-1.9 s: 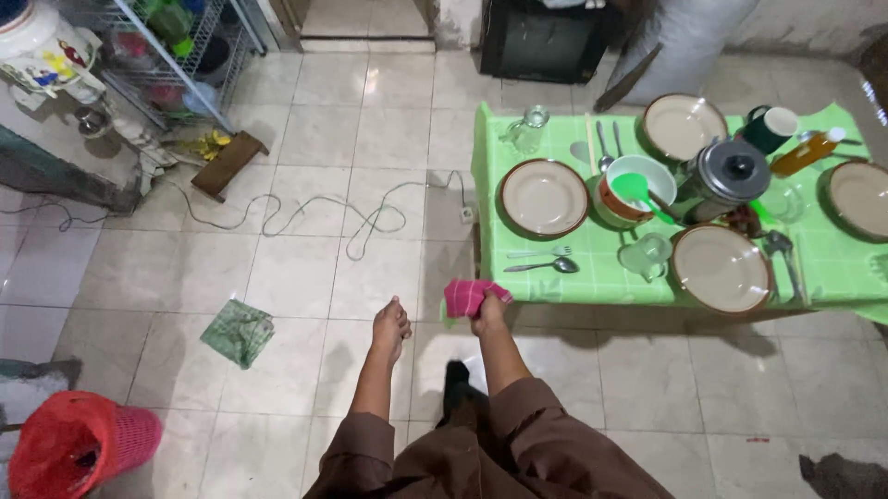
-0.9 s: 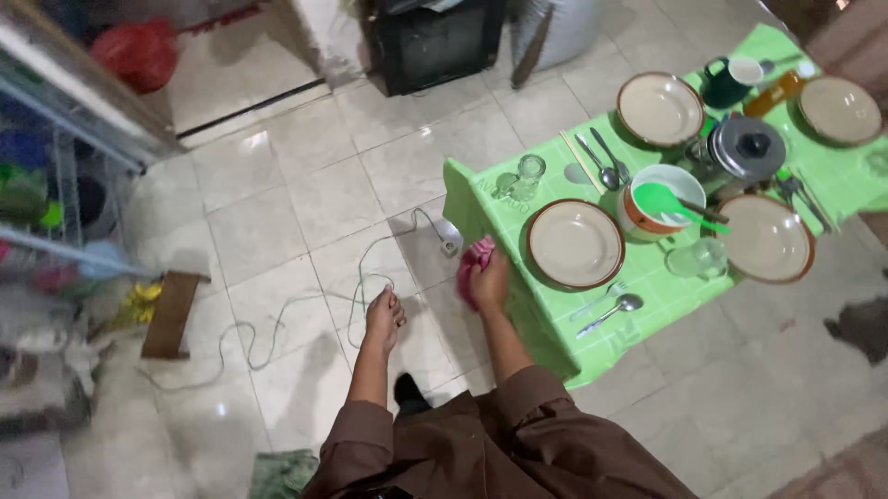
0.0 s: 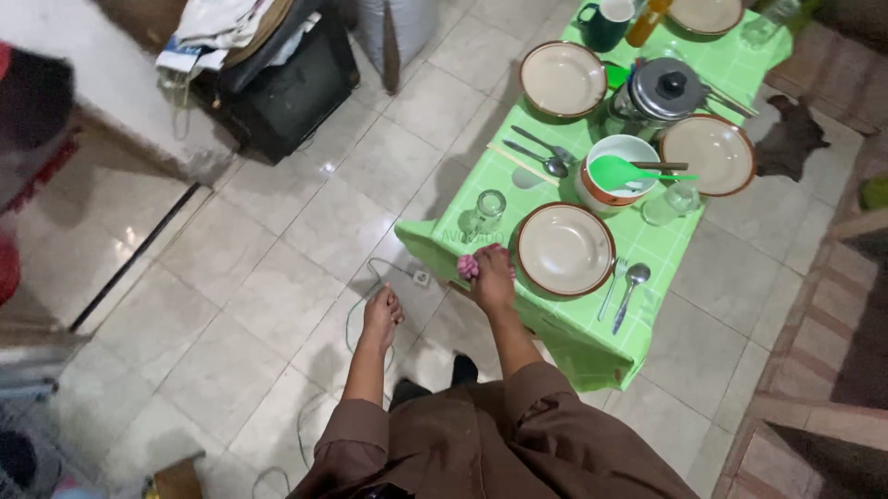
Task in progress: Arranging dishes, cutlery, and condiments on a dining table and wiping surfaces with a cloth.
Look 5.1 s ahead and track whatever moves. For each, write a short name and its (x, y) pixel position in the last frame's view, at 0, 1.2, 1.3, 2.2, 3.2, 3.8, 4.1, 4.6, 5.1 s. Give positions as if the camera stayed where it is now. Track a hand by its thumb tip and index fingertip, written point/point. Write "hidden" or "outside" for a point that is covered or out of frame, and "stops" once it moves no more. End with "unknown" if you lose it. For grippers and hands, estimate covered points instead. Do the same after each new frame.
pink checkered cloth: (479, 263) (484, 270) (476, 263) (441, 174) (493, 187) (533, 167) (541, 172) (575, 96) (598, 52)
left hand: (387, 283)/(389, 300) (395, 245)/(393, 260) (387, 242)/(386, 258) (335, 160)/(330, 174) (469, 97)/(456, 104) (514, 54)/(501, 56) (541, 22)/(527, 24) outside outside
right hand: (477, 273)/(480, 252) (475, 271)/(475, 255) (464, 268)/(463, 250) (431, 191)/(437, 176) (504, 195)/(513, 196) (540, 173)/(548, 177) (545, 177)/(549, 180) (575, 104)/(585, 109) (602, 53)/(606, 55)

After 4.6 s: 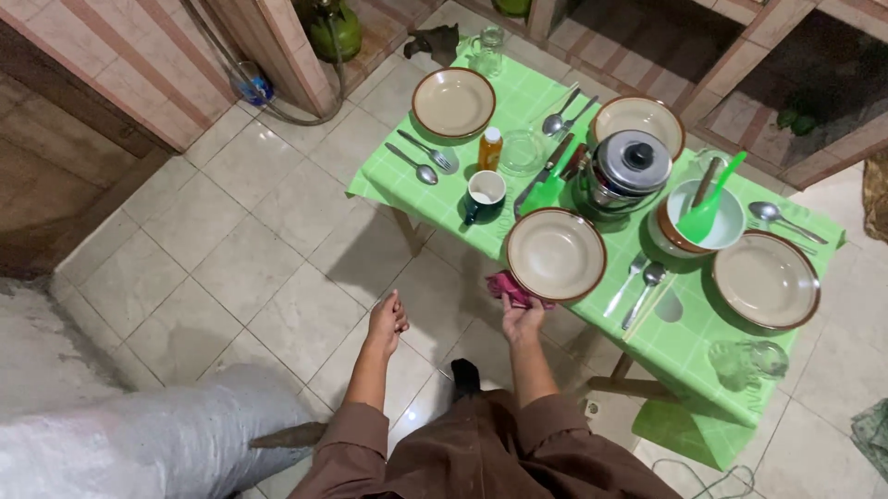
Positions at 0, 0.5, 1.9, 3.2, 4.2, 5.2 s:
pink checkered cloth: (513, 290) (455, 254) (406, 146) (417, 165) (411, 160) (456, 171)
left hand: (395, 289)/(395, 307) (347, 244)/(346, 261) (338, 115)/(329, 127) (353, 118)/(343, 128) (363, 113)/(352, 123) (406, 59)/(394, 65)
right hand: (532, 294)/(532, 281) (462, 251)/(460, 246) (411, 145)/(423, 144) (396, 183)/(415, 159) (389, 178)/(411, 157) (465, 172)/(473, 173)

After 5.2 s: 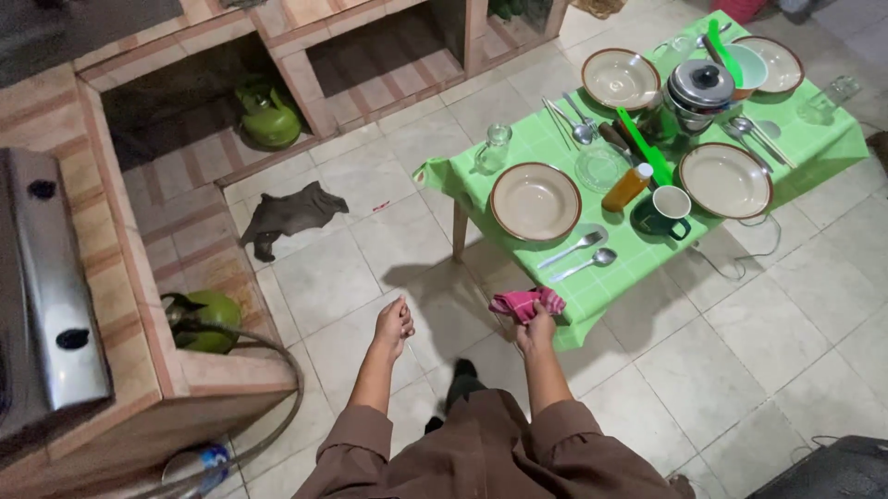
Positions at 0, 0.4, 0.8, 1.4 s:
pink checkered cloth: (524, 304) (481, 241) (456, 192) (452, 155)
left hand: (402, 293)/(401, 310) (377, 212)/(373, 228) (375, 146)/(368, 158) (378, 93)/(371, 101)
right hand: (537, 296)/(536, 289) (492, 237)/(492, 233) (466, 184)/(471, 179) (462, 153)/(465, 151)

